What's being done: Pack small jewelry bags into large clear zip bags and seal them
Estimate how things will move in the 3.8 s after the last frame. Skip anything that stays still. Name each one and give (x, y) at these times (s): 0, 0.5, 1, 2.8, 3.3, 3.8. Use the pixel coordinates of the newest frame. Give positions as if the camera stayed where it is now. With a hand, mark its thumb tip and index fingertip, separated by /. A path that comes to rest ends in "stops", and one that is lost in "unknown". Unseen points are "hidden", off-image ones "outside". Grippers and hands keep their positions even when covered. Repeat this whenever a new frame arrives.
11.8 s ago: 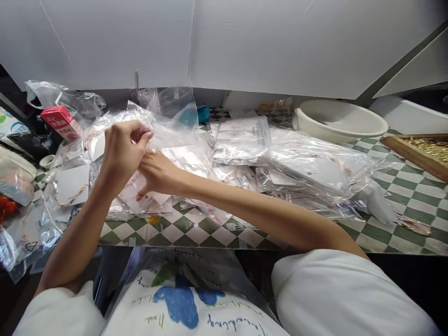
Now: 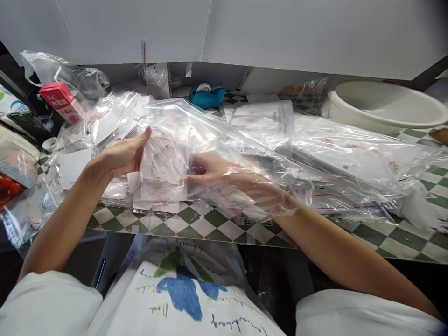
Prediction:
large clear plastic bag with warning print: (206, 163) (206, 162) (204, 158) (210, 154) (215, 102) (198, 129)
left hand: (153, 127)/(165, 143) (164, 128)/(168, 145) (170, 158)/(161, 146) (169, 155)/(162, 143) (154, 130)/(148, 131) (161, 138)/(156, 138)

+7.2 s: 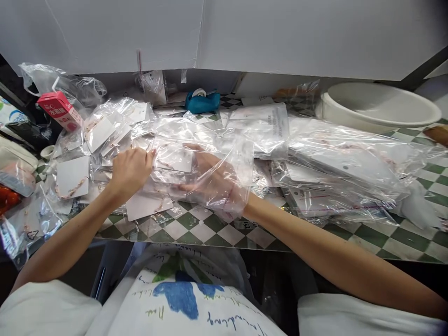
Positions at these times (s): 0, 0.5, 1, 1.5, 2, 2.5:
large clear plastic bag with warning print: (199, 168) (198, 163) (192, 158) (143, 92) (137, 68) (150, 73)
small jewelry bag with white card: (148, 203) (148, 203) (148, 203) (148, 203) (147, 201) (202, 153)
left hand: (156, 151)/(146, 170) (171, 146)/(159, 161) (171, 150)/(163, 148) (116, 116)/(118, 118) (108, 109)/(115, 111) (124, 113)/(124, 110)

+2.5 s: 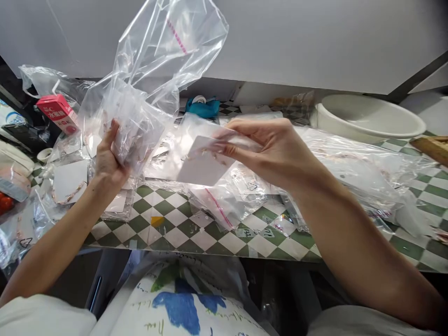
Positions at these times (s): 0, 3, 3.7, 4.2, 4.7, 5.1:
large clear plastic bag with warning print: (153, 79) (208, 167) (224, 191) (216, 171) (207, 150) (213, 163)
left hand: (126, 118)/(125, 115) (183, 157)/(154, 158) (190, 164)/(188, 169) unknown
right hand: (207, 151)/(209, 150) (235, 162)/(197, 166) (227, 146)/(218, 117) unknown

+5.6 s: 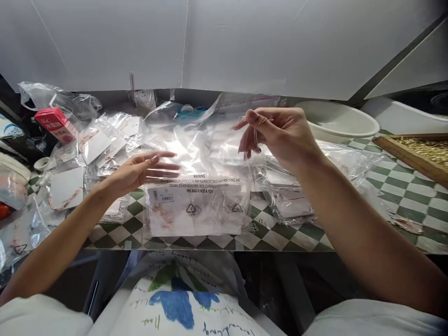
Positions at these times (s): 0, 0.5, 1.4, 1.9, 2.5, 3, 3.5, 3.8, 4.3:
large clear plastic bag with warning print: (198, 173) (200, 172) (193, 177) (196, 169) (193, 170) (211, 171) (207, 175) (207, 182) (208, 207)
left hand: (163, 154)/(175, 156) (153, 138)/(160, 136) (158, 143)/(158, 121) (151, 140)/(153, 124) (141, 135)/(147, 127) (172, 181)/(174, 174) (165, 172)/(169, 168) (158, 178)/(165, 172) (141, 164)/(159, 188)
right hand: (240, 117)/(233, 134) (233, 102)/(242, 102) (145, 114)/(147, 120) outside/(290, 12) (218, 171)/(219, 166) (246, 171)/(246, 170) unknown

